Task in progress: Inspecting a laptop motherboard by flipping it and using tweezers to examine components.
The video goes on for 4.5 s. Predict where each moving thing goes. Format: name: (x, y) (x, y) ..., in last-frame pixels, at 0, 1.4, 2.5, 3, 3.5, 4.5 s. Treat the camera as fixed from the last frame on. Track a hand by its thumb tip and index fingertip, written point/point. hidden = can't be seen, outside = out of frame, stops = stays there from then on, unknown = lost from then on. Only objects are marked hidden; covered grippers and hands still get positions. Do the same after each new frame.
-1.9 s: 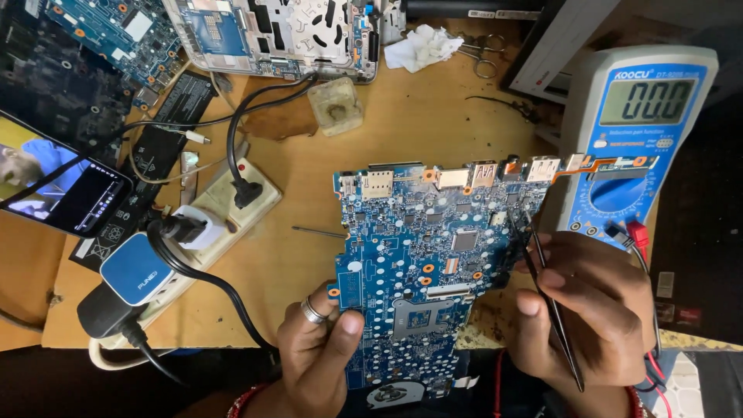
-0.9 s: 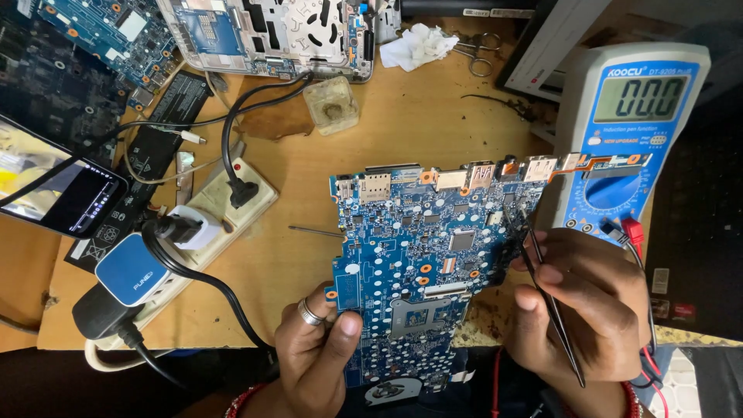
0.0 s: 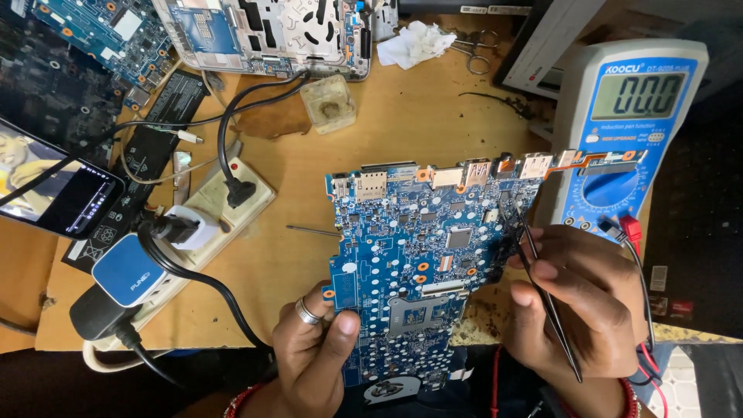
black tweezers: (546, 298) (547, 286) stops
right hand: (519, 288)/(544, 271) (531, 274)/(545, 258) (535, 276)/(548, 256) (532, 277)/(550, 255) stops

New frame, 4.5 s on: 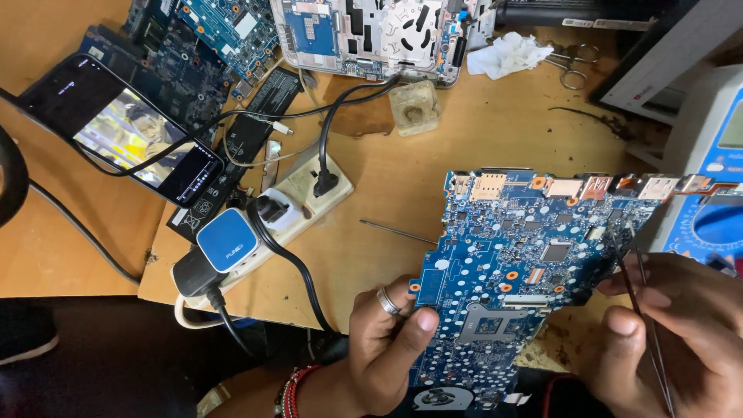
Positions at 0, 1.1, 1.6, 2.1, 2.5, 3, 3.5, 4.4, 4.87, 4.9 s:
blue laptop motherboard: (504, 287) (501, 287) (469, 266) (466, 262) (465, 261) (467, 262) (467, 264) (468, 248) (473, 256) (473, 256)
black tweezers: (648, 323) (644, 329) (645, 323) (636, 318) (627, 330) (623, 339) (626, 340) (606, 344) (624, 337) (624, 336)
left hand: (431, 309)/(455, 307) (426, 308)/(451, 300) (403, 288)/(384, 317) (399, 287)/(393, 304) (400, 284)/(387, 312) (401, 286)/(392, 313) (403, 288)/(389, 313) (382, 256)/(407, 265) (391, 254)/(409, 278) (392, 254)/(407, 279)
right hand: (624, 314)/(653, 297) (620, 312)/(650, 303) (623, 312)/(646, 290) (614, 311)/(626, 284) (598, 316)/(606, 302) (601, 316)/(594, 309) (610, 322)/(602, 312) (592, 319)/(622, 302) (609, 318)/(632, 295) (609, 317)/(633, 297)

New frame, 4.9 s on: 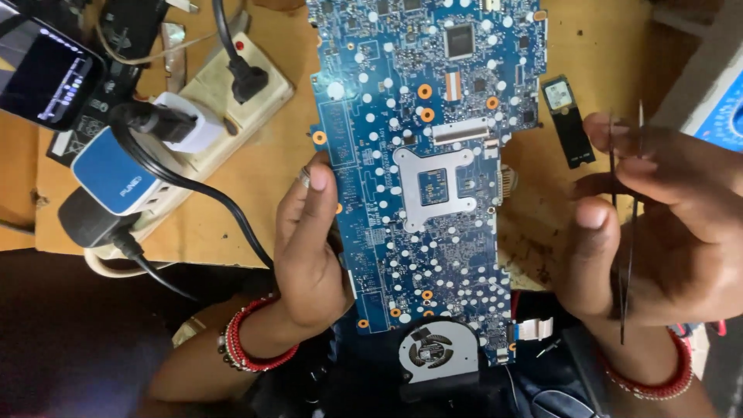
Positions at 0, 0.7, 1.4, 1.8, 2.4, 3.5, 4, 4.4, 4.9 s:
blue laptop motherboard: (427, 157) (431, 154) (441, 159) (449, 162) (455, 172) (344, 243) (382, 254) (413, 263) (470, 219)
black tweezers: (626, 216) (630, 211) (644, 213) (603, 167) (596, 200) (572, 175) (571, 180) (580, 190) (622, 124)
left hand: (321, 171)/(349, 209) (326, 171)/(364, 187) (335, 182)/(382, 173) (348, 188)/(349, 244) (361, 200)/(372, 209) (369, 228)/(441, 232) unknown
right hand: (605, 197)/(626, 167) (606, 192)/(638, 162) (611, 191)/(640, 149) (582, 134)/(598, 112) (561, 143)/(571, 112) (541, 124)/(543, 101) (502, 142)/(495, 100) (496, 171)/(481, 146) (576, 113)/(573, 121)

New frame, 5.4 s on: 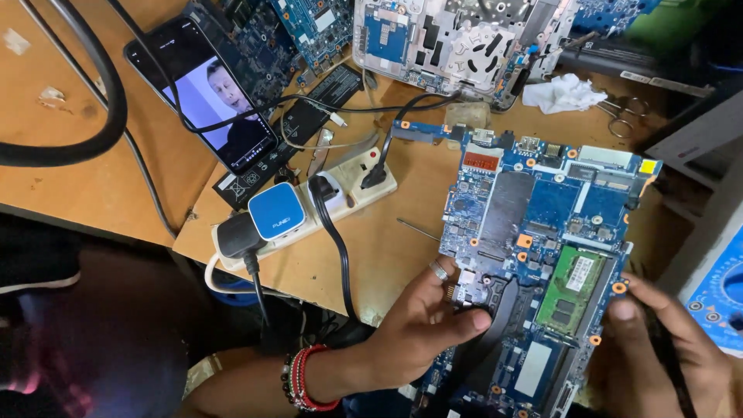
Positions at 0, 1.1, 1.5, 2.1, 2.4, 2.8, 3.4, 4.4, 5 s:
blue laptop motherboard: (518, 267) (514, 284) (522, 287) stops
black tweezers: (666, 354) (645, 381) (646, 376) (649, 371) (647, 373) (645, 370) (643, 368) stops
left hand: (483, 319)/(484, 275) (476, 326)/(463, 293) (485, 324)/(468, 306) (482, 331)/(460, 280) (482, 332)/(463, 283) (481, 333)/(464, 282) (485, 330)/(473, 288) stops
right hand: (616, 302)/(622, 277) (586, 332)/(584, 320) (587, 328)/(583, 314) (589, 326)/(586, 309) (588, 326)/(587, 310) (586, 324)/(582, 306) stops

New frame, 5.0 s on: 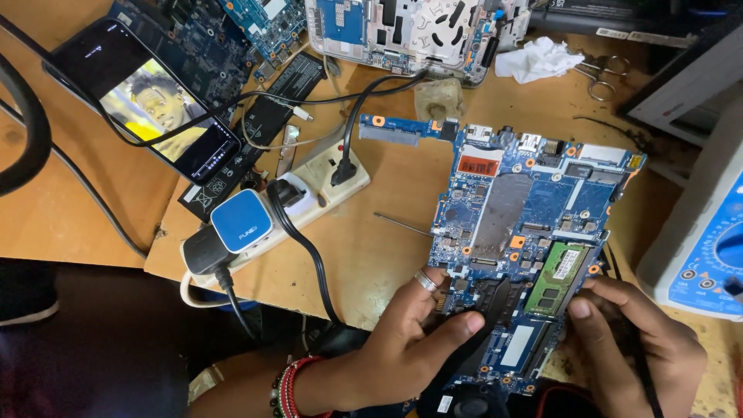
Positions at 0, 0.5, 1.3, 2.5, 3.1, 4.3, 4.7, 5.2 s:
blue laptop motherboard: (511, 267) (508, 269) (487, 276) outside (463, 261) (483, 280) stops
black tweezers: (634, 343) (634, 343) (634, 361) hidden (608, 306) (628, 348) stops
screwdriver with white handle: (409, 225) (409, 225) (409, 225) (460, 236) (574, 265) (544, 146) stops
left hand: (468, 322)/(454, 276) (470, 319)/(457, 297) (451, 330)/(428, 272) outside/(566, 383) (441, 299)/(406, 295) (442, 327)/(414, 286) stops
right hand: (572, 303)/(570, 288) (570, 302)/(565, 295) (570, 315)/(567, 303) (594, 300)/(596, 294) (559, 271)/(575, 266) (567, 303)/(589, 285) (566, 307)/(588, 289) (572, 310)/(593, 289)

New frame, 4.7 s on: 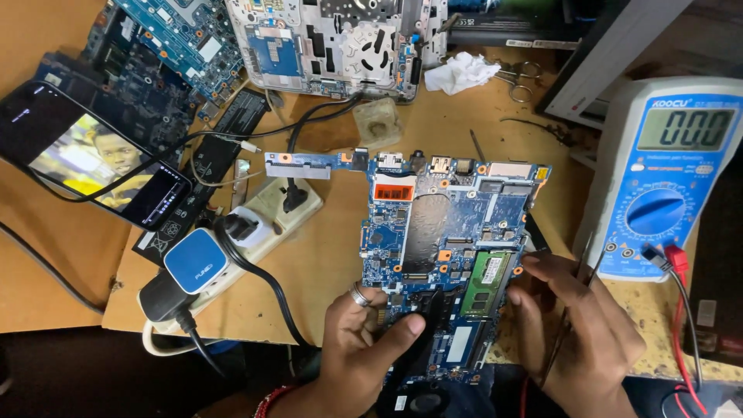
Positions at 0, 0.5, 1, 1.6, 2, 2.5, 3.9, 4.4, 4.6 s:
blue laptop motherboard: (440, 276) (443, 276) (441, 275) (437, 271) (432, 269) (434, 271) (459, 279) stops
black tweezers: (568, 319) (571, 315) (572, 314) (597, 335) (609, 345) (595, 350) (511, 323) (522, 319) (520, 318)
left hand: (412, 331)/(378, 292) (413, 329)/(380, 290) (412, 322)/(385, 297) (414, 312)/(378, 311) (407, 312)/(380, 274) (406, 306)/(387, 268) (431, 324)/(400, 321) stops
right hand: (515, 289)/(531, 268) (521, 290)/(536, 268) (530, 287)/(534, 267) (580, 312)/(578, 255) (588, 342)/(610, 271) (564, 319)/(578, 298) (489, 334)/(502, 314) (501, 336)/(517, 311) (500, 335)/(516, 310)

